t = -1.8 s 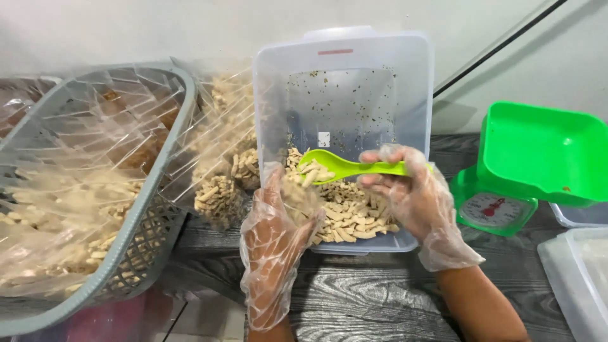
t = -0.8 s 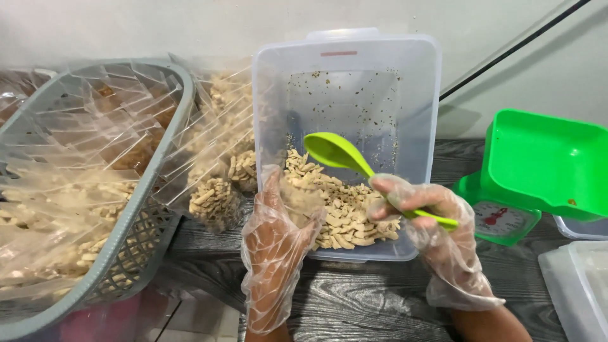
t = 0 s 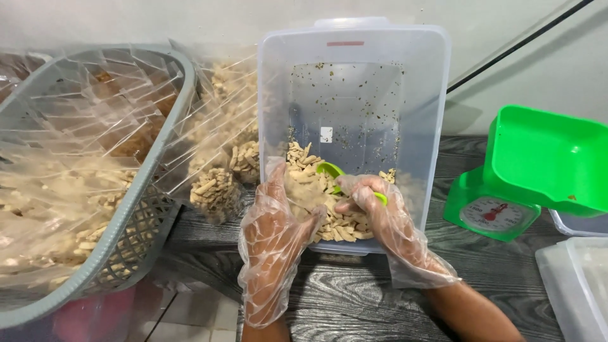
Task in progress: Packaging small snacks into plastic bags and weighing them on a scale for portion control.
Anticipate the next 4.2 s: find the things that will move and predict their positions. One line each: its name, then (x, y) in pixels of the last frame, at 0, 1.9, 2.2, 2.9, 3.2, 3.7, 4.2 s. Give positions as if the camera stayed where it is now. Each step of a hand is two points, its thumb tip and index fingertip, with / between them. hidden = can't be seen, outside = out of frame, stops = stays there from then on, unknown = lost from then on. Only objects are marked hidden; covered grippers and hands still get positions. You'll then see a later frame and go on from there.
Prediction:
lime green plastic spoon: (340, 179) (359, 176) (345, 181) (336, 182) (337, 185) (350, 182) (381, 168)
left hand: (323, 207)/(282, 164) (321, 205)/(270, 161) (321, 203)/(270, 161) (320, 205)/(271, 161) (316, 206)/(266, 161) (319, 205)/(267, 161) (327, 204)/(283, 159)
right hand: (354, 191)/(344, 196) (367, 204)/(355, 199) (350, 200)/(341, 199) (353, 195)/(348, 202) (351, 187)/(349, 194) (371, 174)/(361, 177) (435, 182)/(437, 190)

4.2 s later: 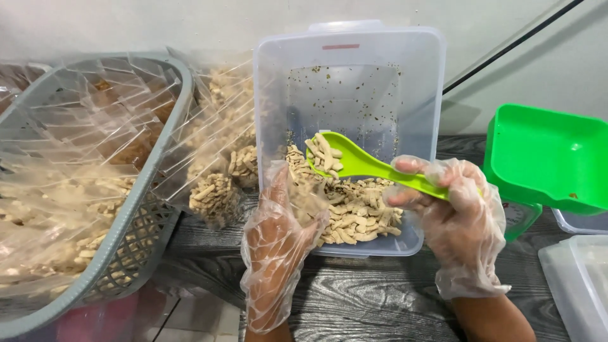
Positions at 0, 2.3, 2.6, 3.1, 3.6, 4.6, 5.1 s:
lime green plastic spoon: (378, 169) (352, 179) (354, 193) (350, 211) (350, 216) (325, 204) (360, 190)
clear plastic bag of snack sticks: (304, 201) (298, 198) (291, 200) (286, 205) (286, 207) (282, 207) (295, 200)
left hand: (326, 206)/(280, 162) (312, 210)/(252, 182) (312, 204)/(258, 167) (304, 210)/(244, 163) (301, 207)/(245, 164) (306, 211)/(247, 164) (314, 215)/(263, 164)
right hand: (432, 182)/(435, 190) (374, 200)/(364, 193) (384, 195)/(388, 187) (380, 198)/(376, 190) (386, 210)/(377, 209) (352, 199)/(349, 201) (381, 189)/(373, 183)

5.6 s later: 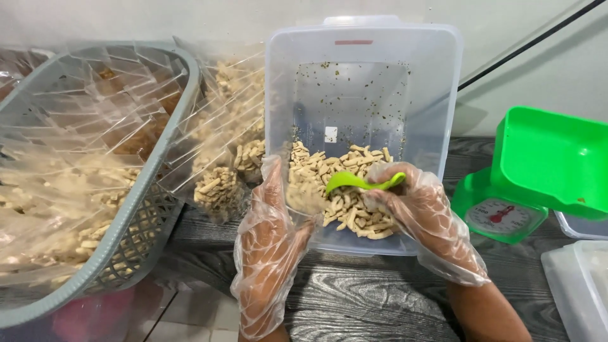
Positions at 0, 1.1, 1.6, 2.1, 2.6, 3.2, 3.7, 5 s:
lime green plastic spoon: (361, 182) (385, 176) (400, 176) (373, 180) (348, 206) (362, 180) (366, 185) (387, 179)
left hand: (325, 215)/(271, 163) (323, 211)/(278, 162) (328, 211)/(285, 161) (327, 210)/(273, 159) (318, 214)/(263, 160) (323, 216)/(272, 162) (328, 216)/(273, 161) (325, 214)/(281, 162)
right hand: (369, 200)/(375, 180) (422, 155)/(436, 153) (450, 203)/(468, 187) (407, 222)/(414, 206) (379, 211)/(368, 208) (375, 201)/(381, 181) (389, 177)/(389, 172) (455, 221)/(458, 196)

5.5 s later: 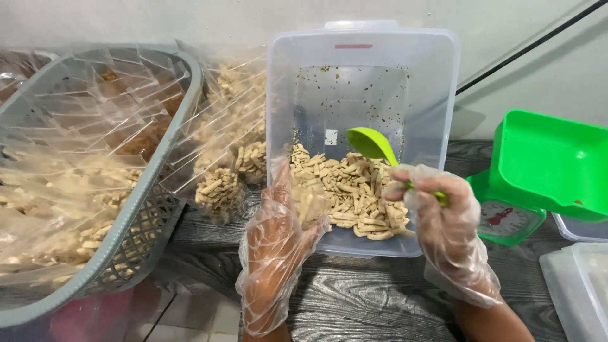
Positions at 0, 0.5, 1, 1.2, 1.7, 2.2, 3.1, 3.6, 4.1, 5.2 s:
lime green plastic spoon: (392, 161) (377, 165) (370, 177) (380, 171) (361, 202) (377, 168) (390, 178) (377, 198) (395, 199) (365, 180)
clear plastic bag of snack sticks: (308, 201) (308, 201) (308, 202) (307, 202) (307, 200) (308, 203) (308, 204) (309, 204) (303, 208) (299, 212)
left hand: (325, 216)/(283, 164) (326, 214)/(283, 194) (325, 218)/(280, 183) (326, 220)/(282, 177) (325, 209)/(281, 169) (326, 220)/(285, 175) (325, 221)/(282, 177) (330, 213)/(282, 161) (326, 215)/(269, 157) (320, 215)/(266, 159)
right hand: (417, 196)/(412, 184) (400, 171)/(394, 167) (418, 156)/(423, 158) (441, 164)/(443, 159) (436, 272)/(435, 261) (394, 186)/(380, 180) (453, 161)/(458, 158) (480, 249)/(436, 236) (451, 257)/(405, 253) (391, 171)/(390, 169)

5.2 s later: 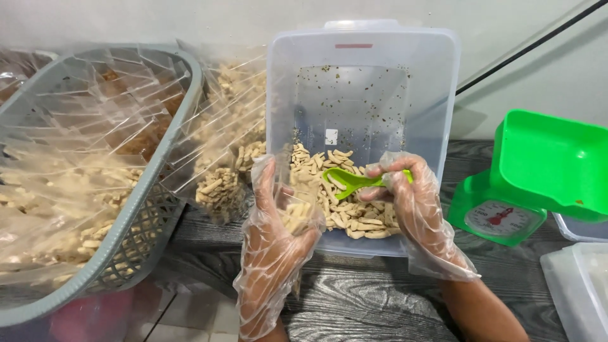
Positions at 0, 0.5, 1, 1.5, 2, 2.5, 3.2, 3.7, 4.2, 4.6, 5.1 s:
lime green plastic spoon: (365, 181) (385, 175) (371, 197) (390, 196) (358, 194) (372, 166) (358, 182) (353, 189) (357, 197) (364, 182) (397, 176)
clear plastic bag of snack sticks: (299, 214) (304, 207) (306, 204) (295, 211) (282, 218) (283, 216) (287, 217) (288, 218) (289, 216) (291, 215) (307, 204)
left hand: (320, 216)/(267, 161) (323, 204)/(278, 157) (325, 201)/(280, 158) (317, 214)/(270, 159) (310, 224)/(257, 166) (318, 222)/(262, 161) (319, 222)/(270, 161) (321, 224)/(271, 162) (322, 223)/(273, 162) (323, 220)/(271, 161) (325, 213)/(285, 163)
right hand: (391, 172)/(391, 170) (445, 172)/(453, 168) (466, 267)/(460, 255) (492, 287)/(440, 253) (396, 204)/(391, 195) (375, 179)/(376, 179) (370, 187)/(358, 186) (374, 189)/(359, 192) (373, 185)/(362, 186) (397, 168)/(392, 169) (467, 184)/(461, 180)

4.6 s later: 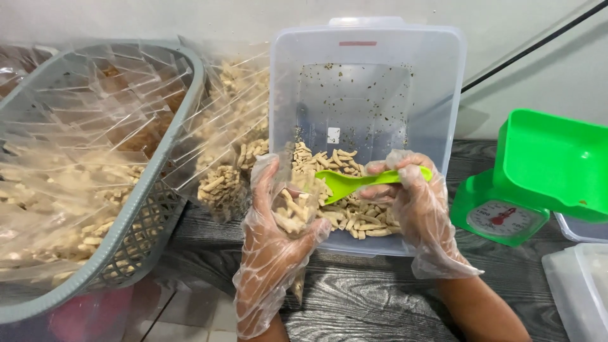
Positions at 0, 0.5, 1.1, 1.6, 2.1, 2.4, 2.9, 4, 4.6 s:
lime green plastic spoon: (367, 181) (400, 175) (384, 212) (382, 223) (356, 193) (355, 200) stops
clear plastic bag of snack sticks: (295, 213) (310, 202) (315, 199) (311, 203) (300, 223) (326, 240) (373, 278) (402, 332) (412, 321)
left hand: (328, 219)/(276, 158) (328, 212)/(289, 161) (332, 212)/(289, 160) (331, 216)/(285, 158) (319, 242)/(290, 174) (348, 276)/(318, 178) (371, 286)/(383, 208) outside/(402, 271) outside/(390, 271)
right hand: (402, 166)/(396, 168) (474, 183)/(468, 179) (444, 291)/(435, 265) (448, 316)/(420, 300) (356, 237)/(343, 222) (355, 262)/(341, 216) (408, 292)/(391, 261) (416, 294)/(403, 287) (447, 303)/(438, 285)

